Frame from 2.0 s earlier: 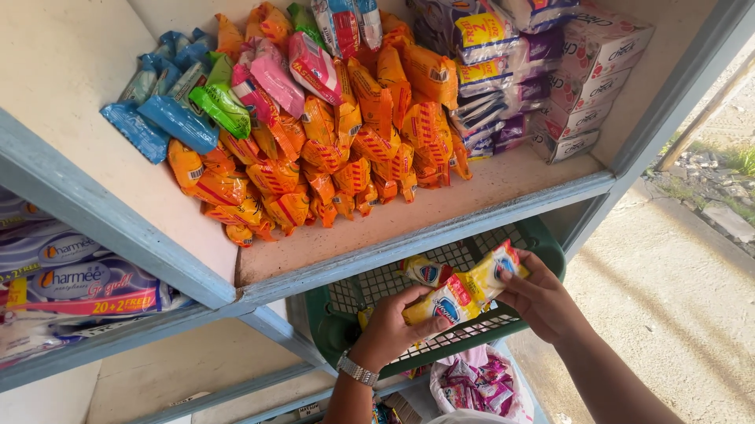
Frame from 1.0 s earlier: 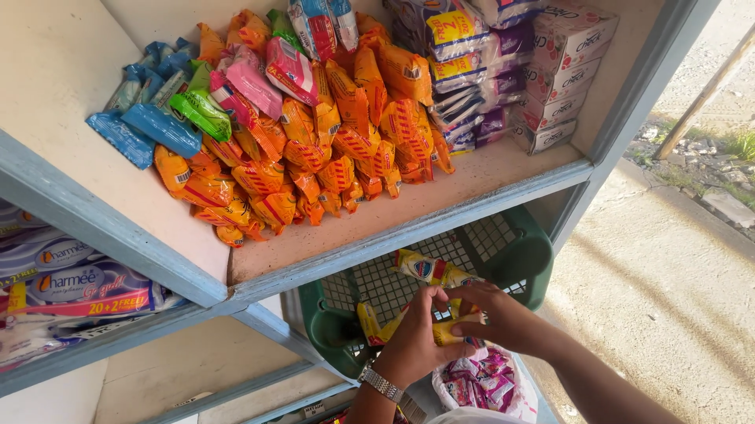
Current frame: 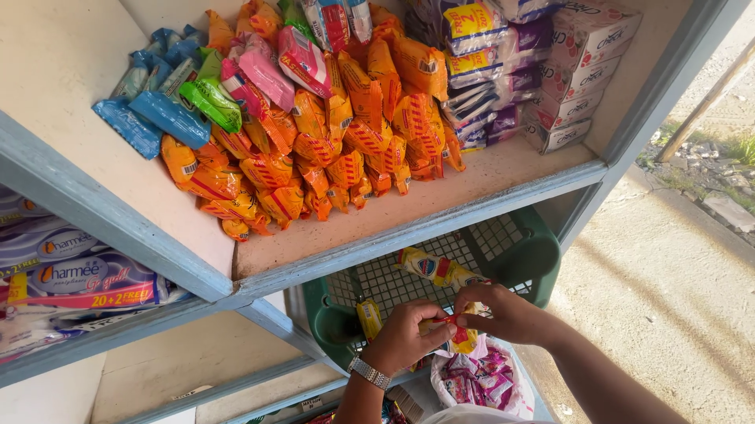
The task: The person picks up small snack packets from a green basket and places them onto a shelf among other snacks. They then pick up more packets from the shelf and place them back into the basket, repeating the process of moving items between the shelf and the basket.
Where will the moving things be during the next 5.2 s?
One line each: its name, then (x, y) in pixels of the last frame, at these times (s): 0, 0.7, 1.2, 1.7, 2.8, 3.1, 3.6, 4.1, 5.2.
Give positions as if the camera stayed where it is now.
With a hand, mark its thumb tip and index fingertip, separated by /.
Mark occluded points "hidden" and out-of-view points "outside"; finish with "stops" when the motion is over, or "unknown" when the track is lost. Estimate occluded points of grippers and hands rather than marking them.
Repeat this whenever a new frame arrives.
long yellow Safeguard sachet strip: (375, 323) (373, 324) (378, 320) (416, 292) (451, 278) (421, 292) (413, 308) (401, 307) (413, 334)
short yellow Safeguard sachet strip: (465, 336) (461, 324) (467, 316) (466, 299) (477, 307) stops
left hand: (455, 331)/(449, 325) (447, 315)/(442, 315) (452, 340)/(448, 324) (431, 289)/(427, 284) (413, 292)/(421, 286) (399, 279)/(402, 272) (384, 294)/(388, 285) (374, 296)/(368, 285) (416, 328)/(413, 327)
right hand: (456, 324)/(457, 316) (457, 315)/(459, 313) (457, 335)/(455, 320) (450, 304)/(445, 276) (510, 251)/(500, 243) (461, 303)/(467, 265) (466, 316)/(457, 307) (455, 297)/(440, 281) (479, 282)/(481, 243)

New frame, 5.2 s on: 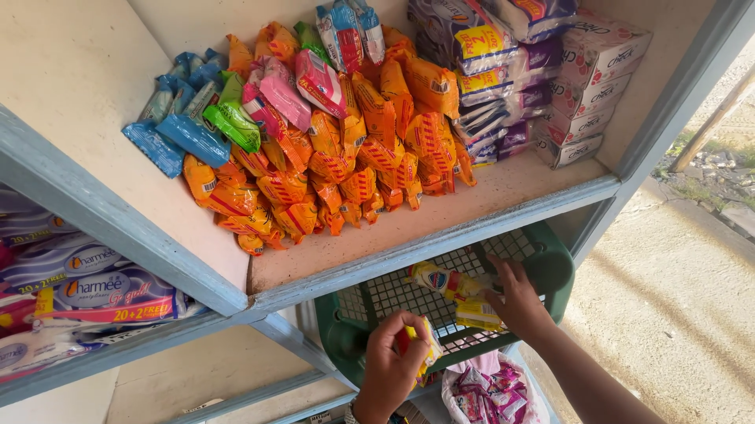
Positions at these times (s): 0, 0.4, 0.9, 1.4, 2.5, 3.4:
long yellow Safeguard sachet strip: (422, 345) (428, 343) (432, 345) (438, 341) (396, 333) (444, 324)
left hand: (425, 339)/(421, 338) (439, 330)/(435, 327) (449, 334)/(448, 310) (456, 341)/(457, 327) (413, 311)/(405, 303) (422, 310)/(431, 299)
right hand: (489, 292)/(490, 254) (490, 293)/(491, 262) (480, 314)/(466, 274) (466, 325)/(446, 291) (449, 298)/(437, 269) (462, 319)/(450, 297)

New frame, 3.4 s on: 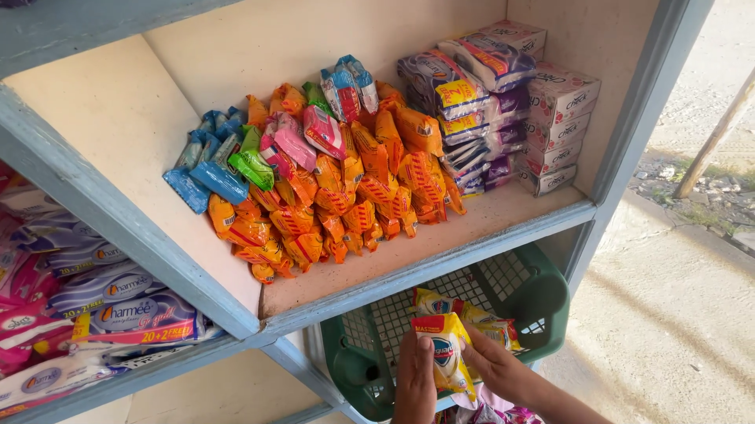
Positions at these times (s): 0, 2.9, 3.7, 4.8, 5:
long yellow Safeguard sachet strip: (445, 351) hidden (362, 82) (351, 105) (355, 111)

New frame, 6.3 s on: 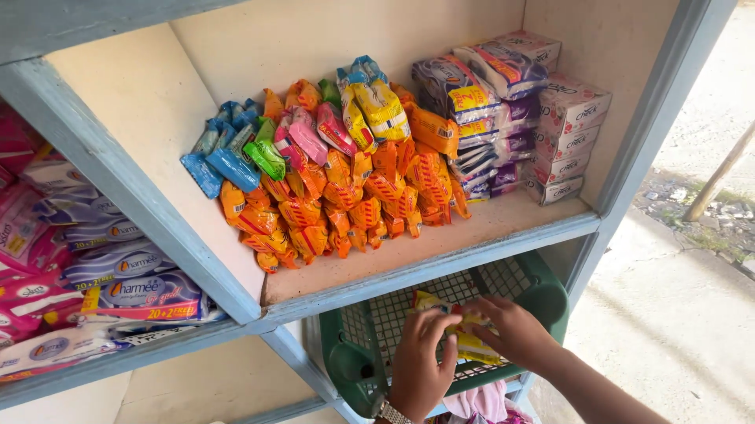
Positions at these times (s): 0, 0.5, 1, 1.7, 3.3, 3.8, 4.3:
short yellow Safeguard sachet strip: (475, 346) (476, 338) (465, 343) (487, 363) hidden hidden (412, 275)
left hand: (453, 339)/(455, 318) (438, 365)/(429, 337) (445, 359)/(439, 335) (474, 370)/(464, 343) unknown
right hand: (474, 332)/(471, 313) (473, 323)/(481, 323) (480, 319)/(476, 324) (510, 311)/(505, 309) unknown

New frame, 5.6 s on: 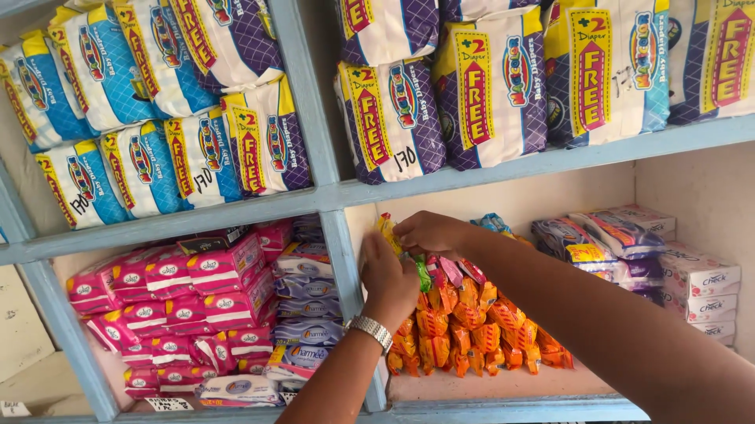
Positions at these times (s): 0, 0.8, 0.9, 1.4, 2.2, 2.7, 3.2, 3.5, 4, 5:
short yellow Safeguard sachet strip: outside outside outside outside outside outside outside outside (574, 403) (616, 389)
left hand: (408, 260)/(377, 232) (433, 254)/(390, 222) (429, 252)/(389, 221) (459, 296)/(447, 254) outside outside outside outside outside outside
right hand: (401, 243)/(391, 237) (401, 229)/(389, 231) (402, 229)/(393, 225) (452, 265)/(434, 235) outside outside outside outside outside outside

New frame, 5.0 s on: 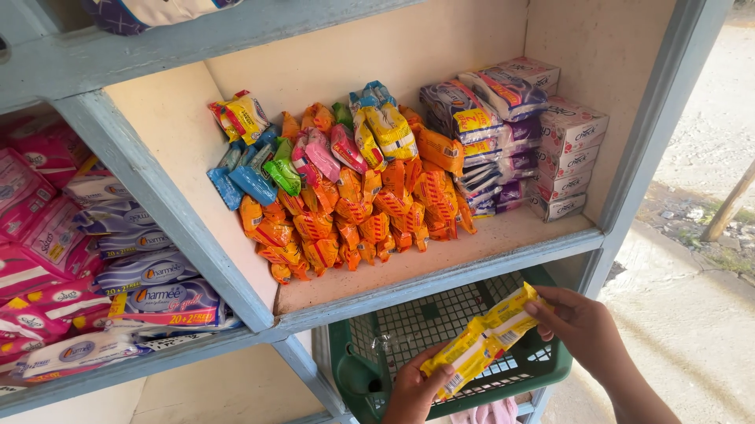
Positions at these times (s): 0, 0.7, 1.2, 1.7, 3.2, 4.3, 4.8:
short yellow Safeguard sachet strip: (485, 338) (493, 353) (487, 367) (484, 344) (245, 109) (244, 104) (240, 95)
left hand: (452, 367)/(452, 348) (462, 370)/(448, 337) (471, 372)/(451, 336) (470, 351)/(461, 343) (245, 131)/(230, 92) (234, 121)/(226, 100) (253, 114)/(237, 91)
right hand: (532, 307)/(531, 293) (506, 368)/(515, 360) (488, 386)/(490, 379) (506, 344)/(497, 332) (267, 129)/(264, 93) (275, 117)/(262, 95) (269, 112)/(260, 90)

